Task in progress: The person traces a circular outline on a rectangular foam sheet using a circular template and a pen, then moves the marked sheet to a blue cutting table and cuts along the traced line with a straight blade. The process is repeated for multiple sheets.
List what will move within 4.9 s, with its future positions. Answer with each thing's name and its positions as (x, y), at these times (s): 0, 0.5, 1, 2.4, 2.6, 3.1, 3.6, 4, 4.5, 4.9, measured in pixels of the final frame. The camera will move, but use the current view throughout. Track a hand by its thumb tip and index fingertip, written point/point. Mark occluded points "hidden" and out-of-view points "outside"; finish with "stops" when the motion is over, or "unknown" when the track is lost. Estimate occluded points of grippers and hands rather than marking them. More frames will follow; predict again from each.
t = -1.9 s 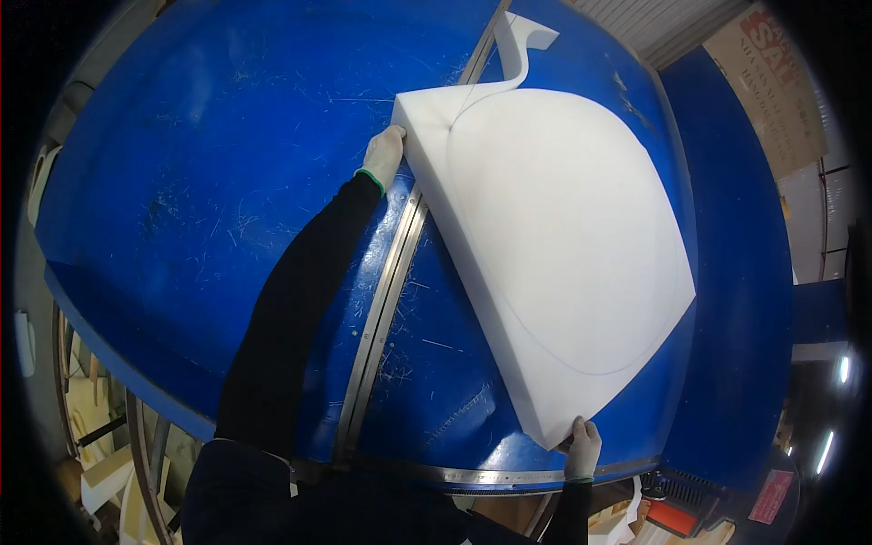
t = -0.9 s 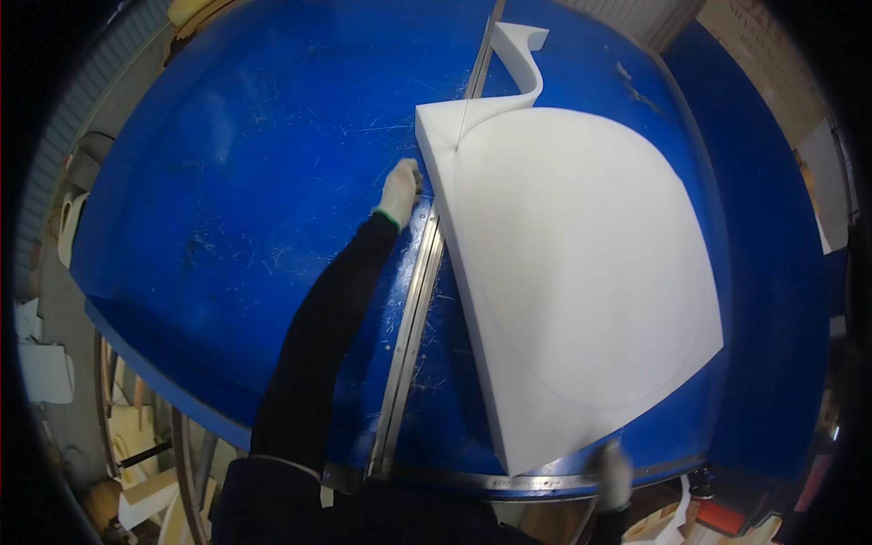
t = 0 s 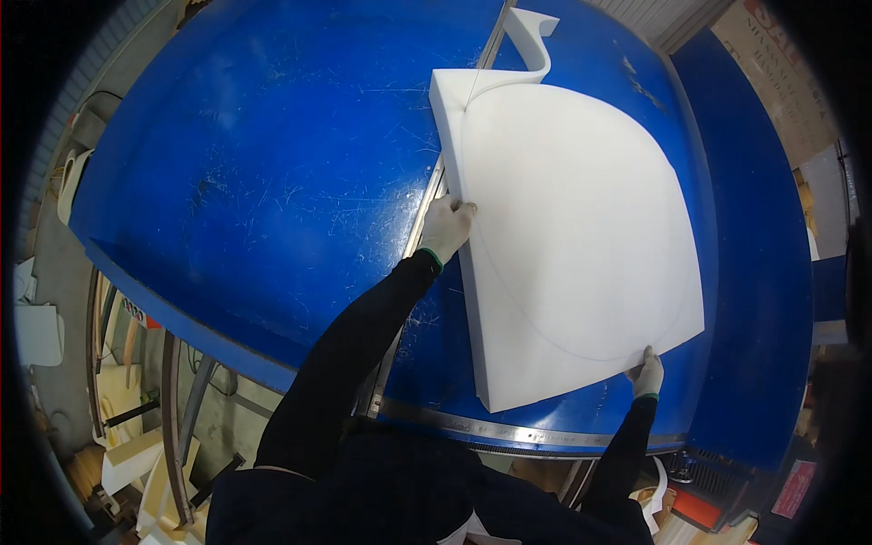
white foam sheet with traced circle: (572, 221) (570, 222) (569, 226) (561, 237) (560, 237) (562, 240) (561, 234) stops
left hand: (472, 205)/(466, 214) (468, 200)/(463, 210) (461, 191)/(455, 199) (452, 165)/(445, 171) (449, 193)/(432, 196) (443, 228)/(431, 235) (443, 215)/(435, 220) (445, 205)/(436, 211) (435, 224)/(416, 226) (426, 224)/(414, 229)
right hand: (650, 345)/(642, 345) (643, 354)/(636, 353) (635, 361)/(626, 364) (603, 383)/(589, 389) (613, 385)/(594, 397) (615, 381)/(608, 378) (614, 377)/(607, 375) (609, 376)/(604, 372) (649, 383)/(643, 399) (669, 369)/(672, 371)

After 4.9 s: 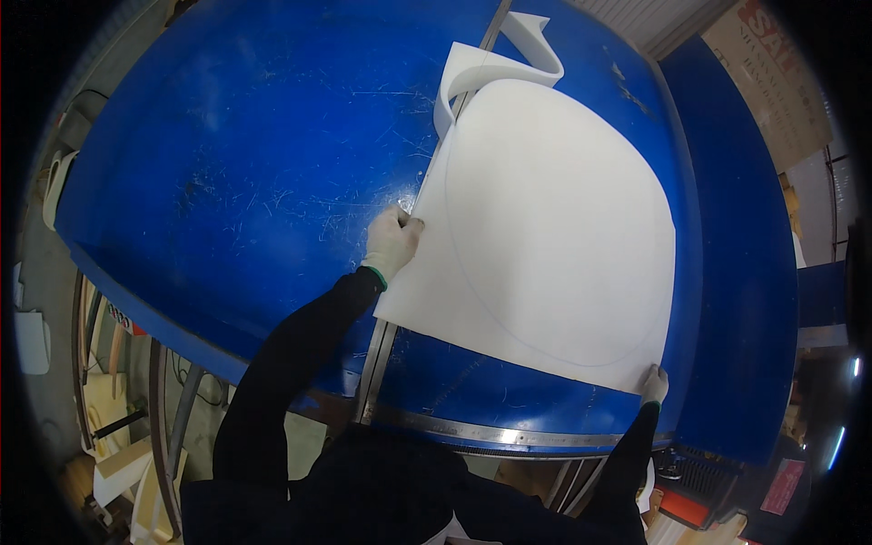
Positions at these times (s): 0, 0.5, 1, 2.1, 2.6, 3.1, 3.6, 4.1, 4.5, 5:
white foam sheet with traced circle: (548, 225) (531, 206) (530, 214) (528, 215) (523, 214) (525, 221) (528, 219) stops
left hand: (414, 218)/(402, 222) (400, 194)/(391, 199) (396, 206)/(386, 211) (391, 194)/(381, 199) (387, 186)/(378, 191) (386, 200)/(365, 185) (388, 277)/(399, 282) (391, 273)/(400, 277) (389, 264)/(401, 270) (390, 250)/(399, 259)
right hand: (653, 358)/(655, 360) (642, 358)/(646, 359) (641, 370)/(644, 370) (633, 377)/(636, 378) (628, 380)/(631, 380) (629, 380)/(629, 380) (635, 358)/(630, 361) (634, 360)/(630, 363) (633, 362)/(627, 366) (628, 365)/(623, 368)

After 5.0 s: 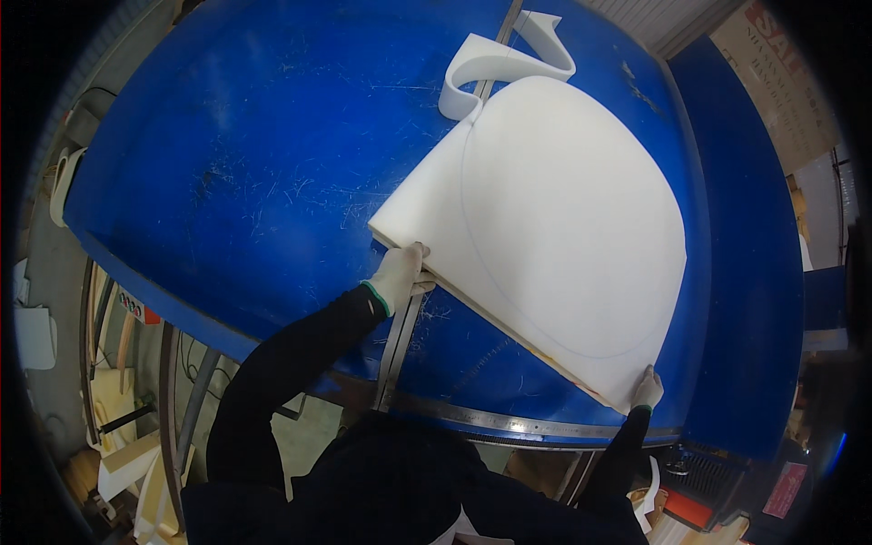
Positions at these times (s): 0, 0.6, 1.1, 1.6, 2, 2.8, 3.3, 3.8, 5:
left hand: (424, 246)/(431, 256) (421, 224)/(427, 236) (420, 203)/(424, 216) (418, 180)/(421, 195) (418, 165)/(421, 179) (425, 137)/(425, 149) (424, 126)/(426, 134) (429, 153)/(427, 147) (443, 127)/(443, 123)
right hand: (651, 365)/(646, 368) (645, 369)/(636, 373) (637, 374)/(628, 378) (625, 379)/(615, 382) (614, 383)/(605, 389) (596, 387)/(587, 390) (581, 390)/(571, 396) (624, 351)/(611, 363) (596, 368)/(581, 376)

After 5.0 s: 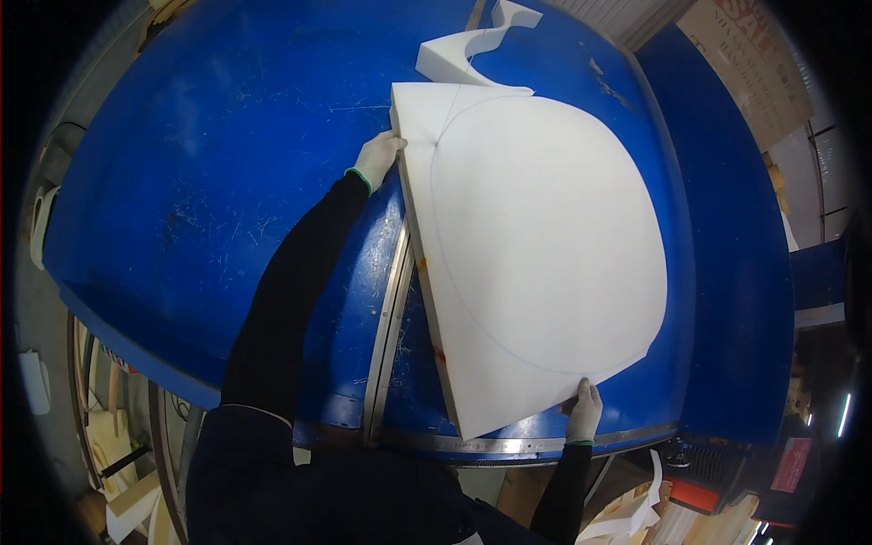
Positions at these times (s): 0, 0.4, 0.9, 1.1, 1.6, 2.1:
left hand: (407, 142)/(407, 136) (412, 130)/(417, 127) (420, 116)/(424, 112) (423, 113)/(427, 109) (401, 127)/(403, 132) (417, 247)/(400, 245)
right hand: (589, 379)/(574, 387) (577, 383)/(563, 394) (560, 383)/(546, 397) (552, 385)/(538, 397) (571, 395)/(557, 408) (654, 321)/(647, 332)

